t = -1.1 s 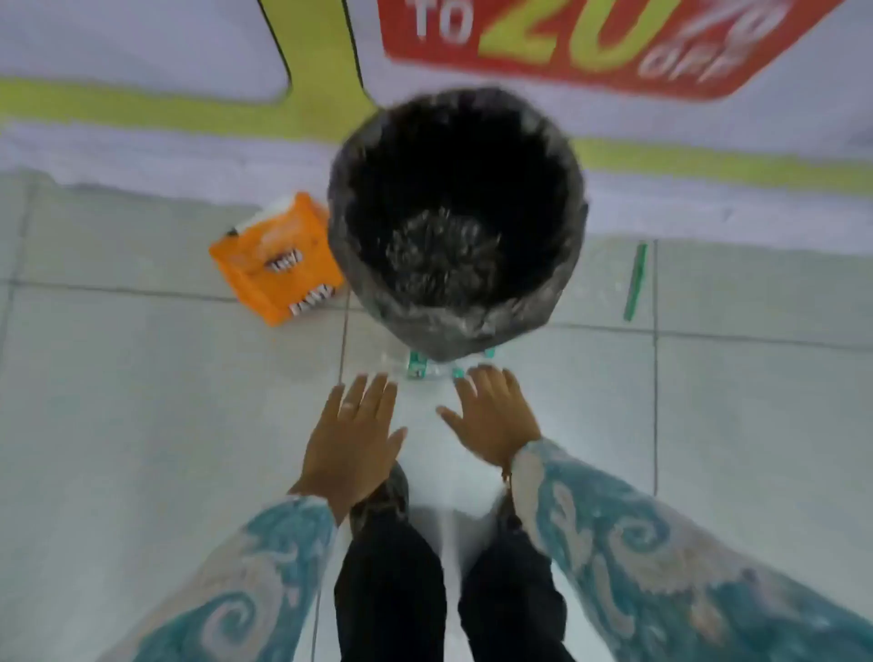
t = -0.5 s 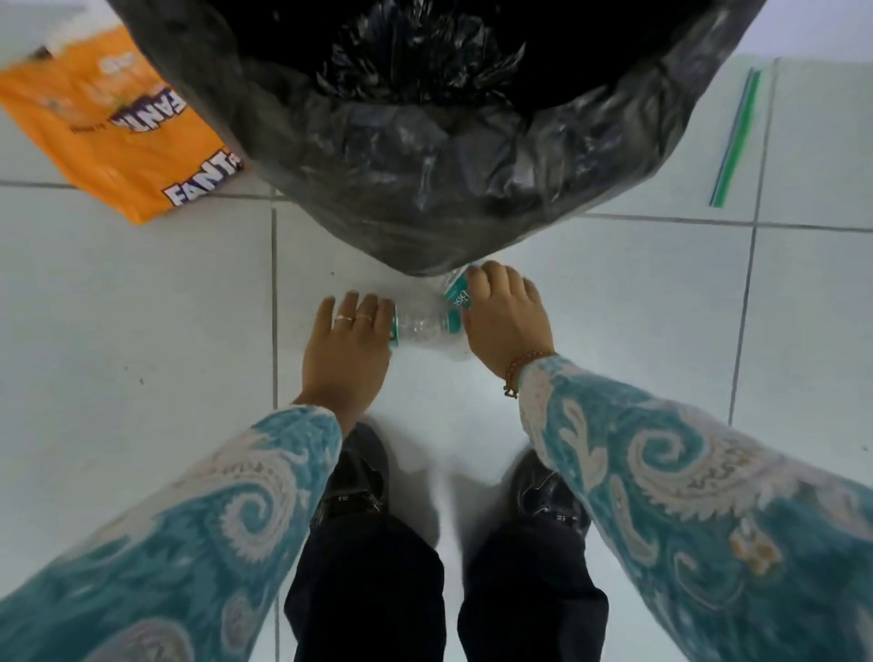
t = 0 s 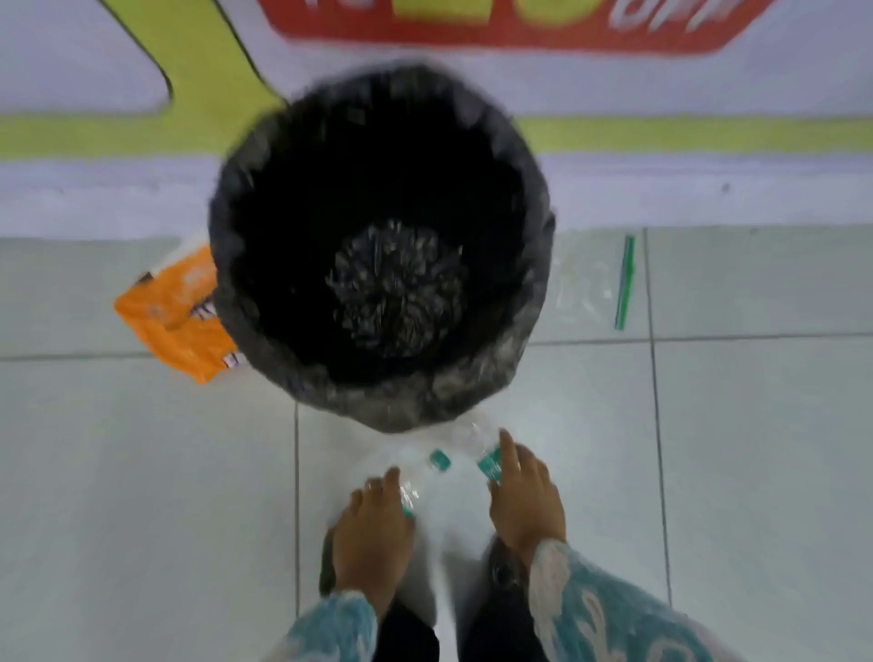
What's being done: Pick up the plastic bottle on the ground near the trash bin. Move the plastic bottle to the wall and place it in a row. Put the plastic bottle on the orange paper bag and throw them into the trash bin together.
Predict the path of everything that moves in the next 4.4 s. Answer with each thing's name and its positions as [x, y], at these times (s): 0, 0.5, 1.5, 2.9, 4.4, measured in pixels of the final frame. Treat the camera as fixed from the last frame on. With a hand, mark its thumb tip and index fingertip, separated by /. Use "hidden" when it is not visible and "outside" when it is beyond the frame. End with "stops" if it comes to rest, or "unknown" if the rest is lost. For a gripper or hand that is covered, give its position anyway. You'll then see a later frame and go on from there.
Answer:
clear plastic bottle with green cap and label: [413, 489] [605, 300] [570, 260] [163, 482] [160, 289]
clear plastic bottle with green cap and label: [486, 455] [636, 256] [599, 260] [235, 460] [212, 271]
clear zip bag with green strip: [603, 281] [603, 281] [603, 281] [321, 431] [267, 249]
left hand: [418, 525]/[401, 472] [621, 310]/[569, 310] [585, 257]/[550, 268] [203, 470]/[191, 486] [177, 292]/[142, 281]
right hand: [501, 482]/[512, 426] [630, 279]/[657, 246] [597, 258]/[620, 253] [215, 478]/[268, 450] [179, 261]/[222, 227]

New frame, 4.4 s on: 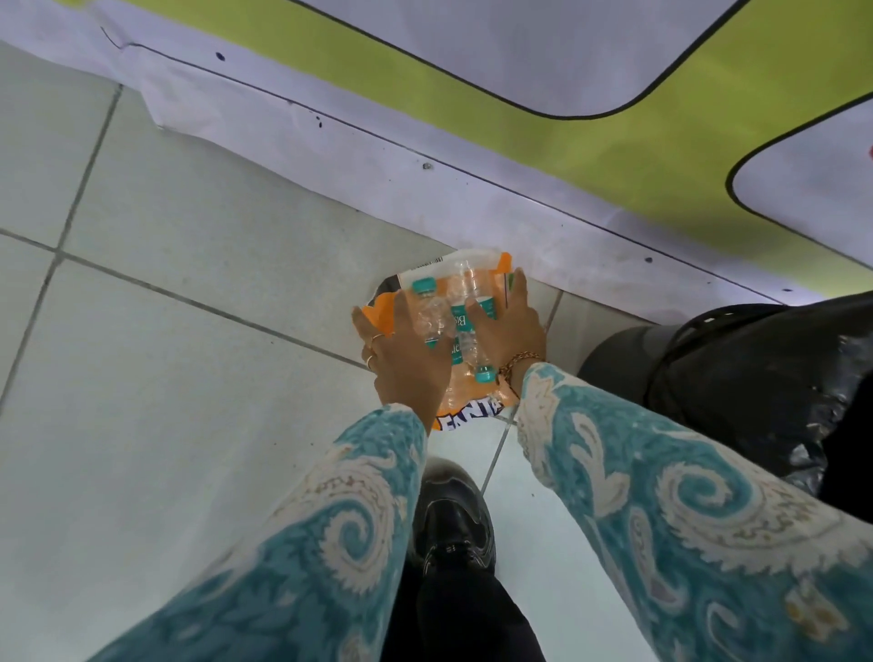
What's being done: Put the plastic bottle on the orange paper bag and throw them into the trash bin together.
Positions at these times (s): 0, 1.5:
clear plastic bottle with green cap and label: [432, 325] outside
clear plastic bottle with green cap and label: [473, 311] outside
clear zip bag with green strip: [506, 287] outside
orange Fanta bag: [447, 348] outside
left hand: [446, 334]/[397, 295] outside
right hand: [462, 297]/[511, 267] outside

